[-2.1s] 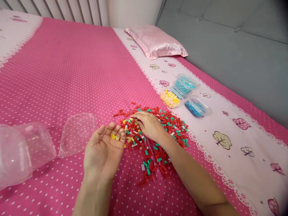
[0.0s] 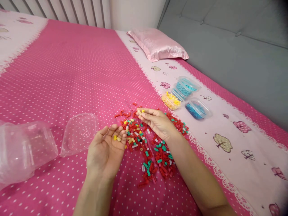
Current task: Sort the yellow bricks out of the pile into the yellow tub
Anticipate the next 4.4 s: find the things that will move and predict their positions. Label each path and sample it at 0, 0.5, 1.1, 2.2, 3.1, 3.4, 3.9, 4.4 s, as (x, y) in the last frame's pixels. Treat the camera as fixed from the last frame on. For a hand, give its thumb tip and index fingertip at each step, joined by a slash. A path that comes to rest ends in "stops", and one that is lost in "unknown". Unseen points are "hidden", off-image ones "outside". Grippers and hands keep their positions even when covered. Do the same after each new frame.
handful of yellow bricks: (117, 138) (121, 137) (108, 140) (108, 140) (108, 140) (108, 140) (114, 138) (125, 138)
small yellow brick: (143, 111) (122, 135) hidden hidden hidden hidden hidden hidden
small yellow brick: hidden hidden hidden hidden hidden (138, 128) (141, 120) (151, 118)
left hand: (110, 129)/(114, 127) (115, 129)/(121, 123) (107, 132)/(106, 133) (108, 132)/(107, 133) (107, 132)/(105, 134) (108, 132)/(106, 134) (109, 132)/(112, 130) (119, 128)/(131, 123)
right hand: (140, 114)/(138, 110) (138, 122)/(129, 111) (143, 128)/(134, 122) (143, 130)/(134, 121) (142, 129)/(138, 127) (141, 128)/(137, 128) (144, 123)/(141, 123) (153, 121)/(149, 115)

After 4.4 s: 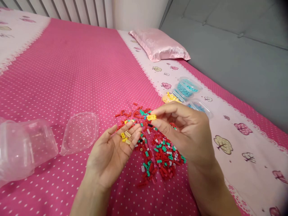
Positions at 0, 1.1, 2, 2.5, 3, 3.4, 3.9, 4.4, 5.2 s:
handful of yellow bricks: (126, 137) (115, 138) (123, 137) (114, 140) (112, 140) (114, 139) (128, 139) (107, 139) (108, 139)
left hand: (119, 128)/(131, 122) (109, 130)/(111, 130) (118, 130)/(124, 125) (112, 131)/(113, 130) (109, 131)/(109, 131) (111, 131)/(112, 130) (122, 127)/(133, 122) (100, 131)/(103, 130) (103, 130)/(104, 130)
right hand: (154, 121)/(150, 115) (144, 132)/(140, 133) (144, 122)/(139, 122) (144, 147)/(143, 149) (148, 147)/(144, 150) (149, 141)/(147, 145) (143, 134)/(136, 131) (139, 132)/(135, 128) (158, 133)/(155, 134)

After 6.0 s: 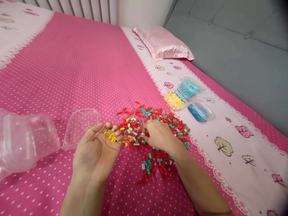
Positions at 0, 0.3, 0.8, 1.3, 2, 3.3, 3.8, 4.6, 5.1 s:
handful of yellow bricks: (110, 136) (111, 136) (112, 136) (124, 137) (112, 135) (111, 135) (112, 136) (114, 136) (126, 136)
pale yellow brick: hidden (144, 128) (147, 123) (151, 110) hidden hidden hidden hidden hidden
pale yellow brick: hidden hidden hidden hidden hidden (139, 127) (139, 128) (142, 121) (126, 133)
left hand: (105, 127)/(107, 126) (106, 126)/(108, 126) (107, 126)/(109, 127) (118, 127)/(126, 120) (108, 128)/(110, 125) (107, 128)/(107, 127) (108, 127)/(108, 127) (110, 128)/(112, 126) (121, 128)/(126, 123)
right hand: (146, 134)/(146, 135) (147, 130)/(146, 131) (151, 126)/(147, 123) (156, 113)/(153, 110) (139, 122)/(132, 118) (138, 130)/(137, 126) (140, 129)/(137, 125) (145, 122)/(143, 121) (140, 124)/(138, 120)

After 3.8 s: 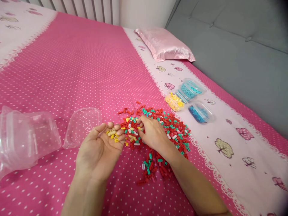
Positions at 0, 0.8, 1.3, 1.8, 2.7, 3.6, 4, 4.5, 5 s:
handful of yellow bricks: (113, 135) (115, 135) (127, 136) (116, 136) (124, 136) (121, 135) (120, 135) (124, 135) (128, 136)
pale yellow brick: (140, 128) (143, 121) (127, 132) hidden hidden hidden hidden hidden hidden
small yellow brick: hidden hidden hidden hidden hidden (139, 126) (140, 126) (149, 115) (130, 130)
left hand: (109, 126)/(110, 126) (111, 128)/(113, 126) (122, 127)/(128, 122) (111, 128)/(113, 126) (119, 127)/(126, 122) (116, 126)/(121, 124) (115, 127)/(120, 123) (118, 126)/(126, 121) (122, 126)/(130, 119)
right hand: (141, 129)/(137, 125) (146, 123)/(144, 121) (141, 124)/(140, 120) (140, 130)/(137, 129) (156, 116)/(154, 112) (140, 127)/(140, 126) (142, 126)/(141, 127) (152, 118)/(149, 115) (146, 121)/(140, 113)

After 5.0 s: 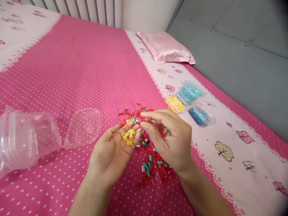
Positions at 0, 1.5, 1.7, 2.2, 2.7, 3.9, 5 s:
handful of yellow bricks: (128, 137) (119, 135) (122, 136) (126, 136) (120, 135) (123, 135) (130, 137)
pale yellow brick: hidden (148, 111) (168, 109) (128, 133) hidden hidden hidden
left hand: (122, 127)/(131, 120) (112, 128)/(118, 124) (115, 127)/(121, 123) (120, 128)/(127, 122) (114, 128)/(117, 124) (116, 129)/(122, 121) (116, 131)/(130, 119)
right hand: (147, 122)/(141, 115) (152, 114)/(148, 110) (171, 117)/(169, 107) (150, 124)/(144, 113) (134, 124)/(133, 121) (145, 120)/(140, 117) (136, 125)/(126, 122)

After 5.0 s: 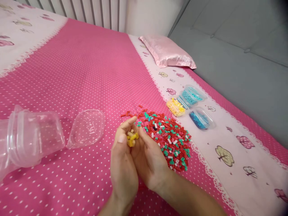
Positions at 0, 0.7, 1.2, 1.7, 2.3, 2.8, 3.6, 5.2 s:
handful of yellow bricks: (132, 139) (153, 123) (186, 98) (176, 105) stops
left hand: (121, 132)/(134, 121) (117, 145)/(132, 123) (116, 136)/(125, 118) (116, 129)/(123, 114) (133, 124)/(131, 117) (118, 154)/(119, 142) (113, 152)/(116, 140) (110, 133)/(114, 124)
right hand: (139, 127)/(130, 123) (156, 115)/(150, 109) (199, 92)/(192, 89) (220, 96)/(199, 97) (193, 142)/(193, 130) (192, 142)/(193, 131) (178, 122)/(168, 114) (177, 116)/(170, 110)

